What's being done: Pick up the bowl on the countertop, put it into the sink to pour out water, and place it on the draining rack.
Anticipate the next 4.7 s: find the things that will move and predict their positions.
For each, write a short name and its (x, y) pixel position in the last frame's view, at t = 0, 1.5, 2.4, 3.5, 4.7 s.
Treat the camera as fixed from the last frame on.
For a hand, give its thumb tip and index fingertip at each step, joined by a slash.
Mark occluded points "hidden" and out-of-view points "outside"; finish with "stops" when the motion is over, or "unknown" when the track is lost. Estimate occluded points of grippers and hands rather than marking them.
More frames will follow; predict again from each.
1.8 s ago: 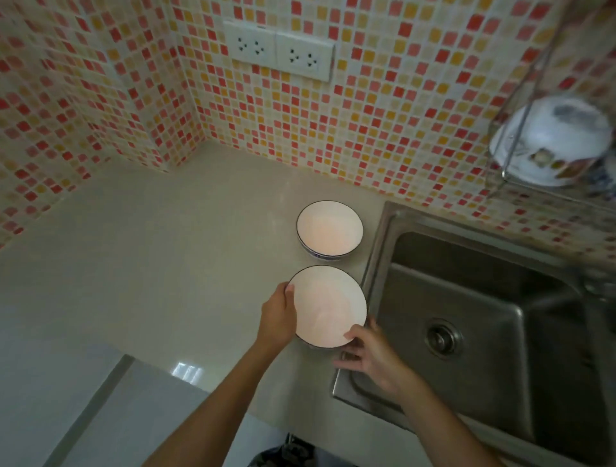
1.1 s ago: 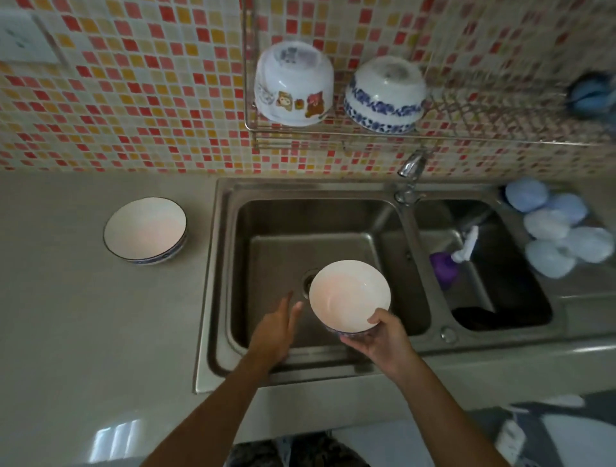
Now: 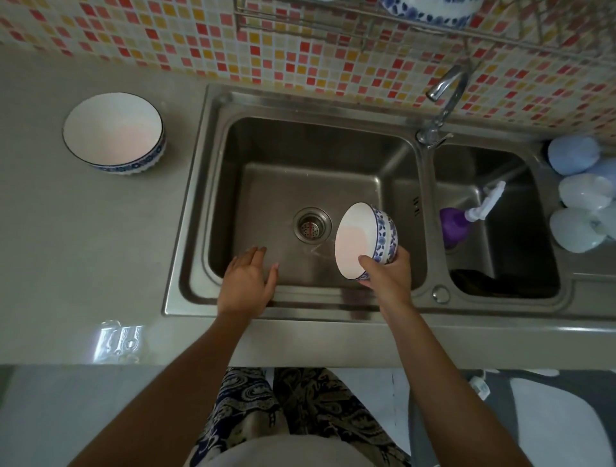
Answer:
white bowl with blue floral bands: (366, 242) (376, 200) outside outside outside
left hand: (275, 265)/(262, 250) (282, 209)/(258, 166) (276, 24)/outside (276, 20)/outside outside
right hand: (359, 259)/(384, 246) (393, 218)/(393, 211) outside outside outside

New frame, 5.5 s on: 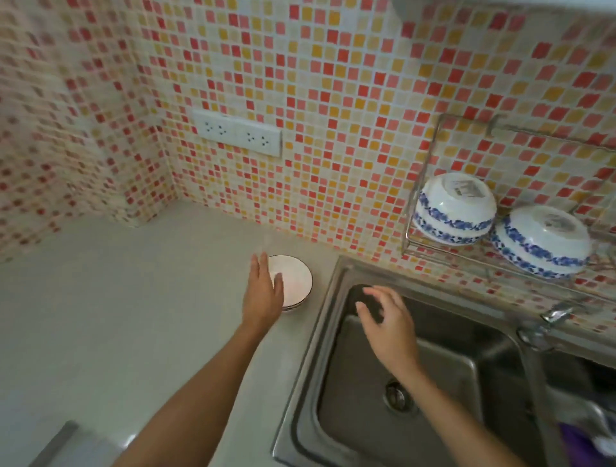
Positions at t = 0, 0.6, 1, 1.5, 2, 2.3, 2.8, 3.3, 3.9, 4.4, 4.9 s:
white bowl with blue geometric band: (289, 282) (282, 283) (303, 319) (423, 397) (498, 451) (497, 449) (498, 440) (487, 433) (481, 433) (537, 403) outside
left hand: (276, 272)/(262, 254) (254, 285)/(255, 288) (273, 301)/(281, 302) (394, 362)/(396, 361) (398, 450)/(380, 418) (393, 447)/(375, 419) (392, 451)/(373, 422) (393, 450)/(373, 423) (396, 451)/(376, 421) (433, 392)/(423, 343) (540, 255)/(526, 209)
right hand: (359, 303)/(363, 290) (289, 308)/(292, 300) (312, 346)/(318, 336) (438, 430)/(427, 408) outside/(506, 466) outside/(508, 461) outside/(521, 453) outside/(519, 443) (492, 460)/(487, 446) (565, 444)/(545, 418) outside

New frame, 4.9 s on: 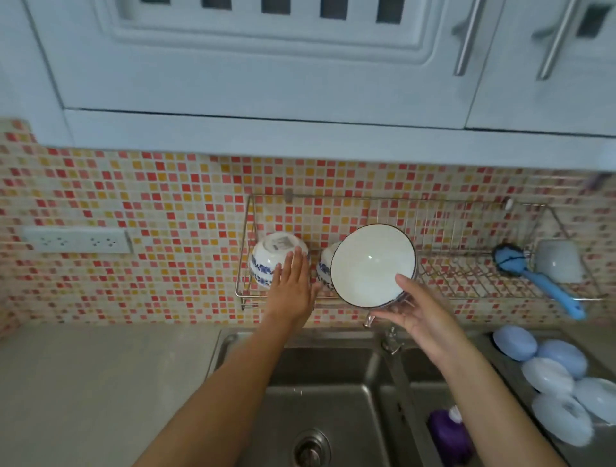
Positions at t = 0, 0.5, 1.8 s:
white bowl with blue geometric band: (373, 266) (383, 232) (341, 261)
right hand: (393, 282)/(392, 276) (376, 248)/(394, 229) (348, 286)/(347, 244)

